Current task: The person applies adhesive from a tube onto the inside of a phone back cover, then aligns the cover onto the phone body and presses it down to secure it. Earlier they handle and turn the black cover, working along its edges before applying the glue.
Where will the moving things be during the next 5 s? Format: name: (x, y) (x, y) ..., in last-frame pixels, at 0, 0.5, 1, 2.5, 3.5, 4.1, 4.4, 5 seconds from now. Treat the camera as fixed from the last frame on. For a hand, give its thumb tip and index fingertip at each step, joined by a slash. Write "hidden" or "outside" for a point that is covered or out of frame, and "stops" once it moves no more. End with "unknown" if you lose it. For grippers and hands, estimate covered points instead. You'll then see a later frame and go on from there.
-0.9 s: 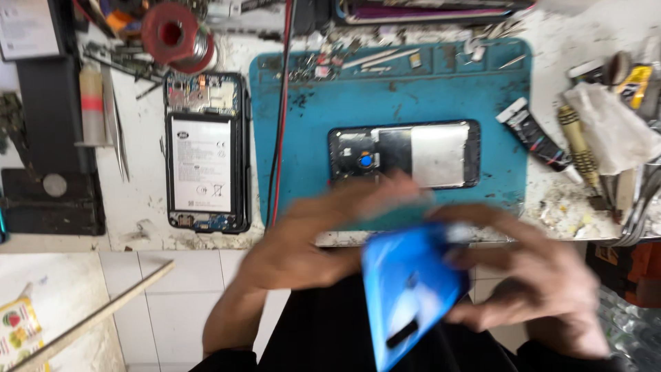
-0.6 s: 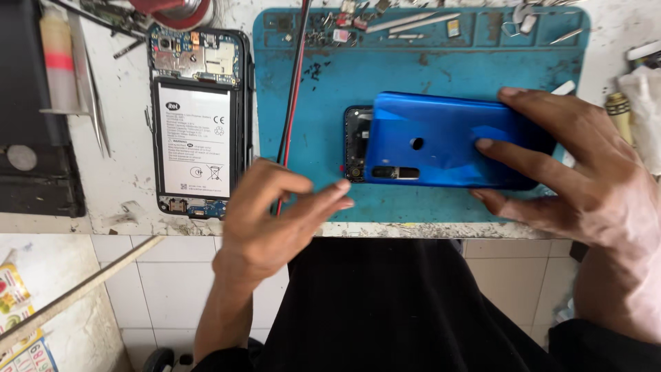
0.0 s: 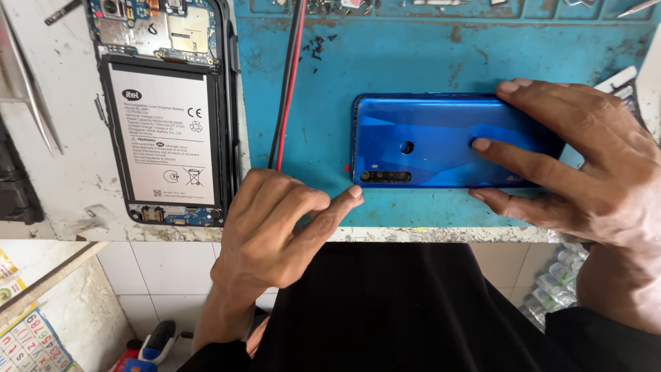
blue phone back cover: (460, 142) (464, 150) (457, 149) (435, 145) (435, 146) (430, 139) (437, 147) (445, 167)
left hand: (353, 203)/(350, 197) (356, 204)/(348, 205) (352, 206)/(356, 194) (378, 192)/(370, 154) (393, 195)/(400, 149) (384, 191)/(378, 146) (375, 212)/(377, 162) (376, 216)/(377, 176)
right hand: (475, 197)/(486, 142) (478, 208)/(487, 154) (471, 200)/(480, 150) (472, 217)/(489, 142) (463, 198)/(486, 127) (422, 188)/(425, 147) (410, 197)/(404, 157) (423, 212)/(397, 182)

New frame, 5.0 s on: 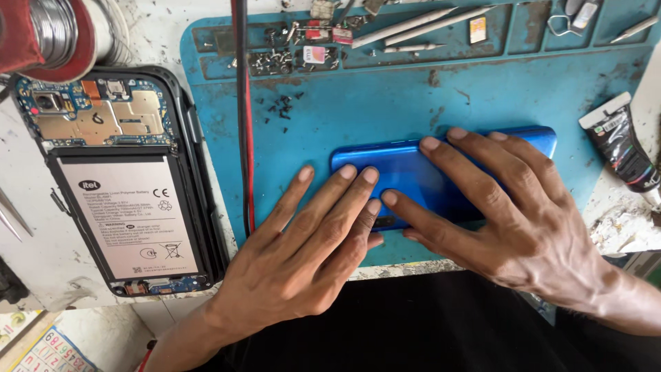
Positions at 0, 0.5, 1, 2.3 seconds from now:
blue phone back cover: (442, 180) (442, 178) (438, 174) (430, 172)
left hand: (370, 238)/(367, 197) (367, 238)/(364, 198) (367, 235)/(363, 193) (352, 229)/(358, 180)

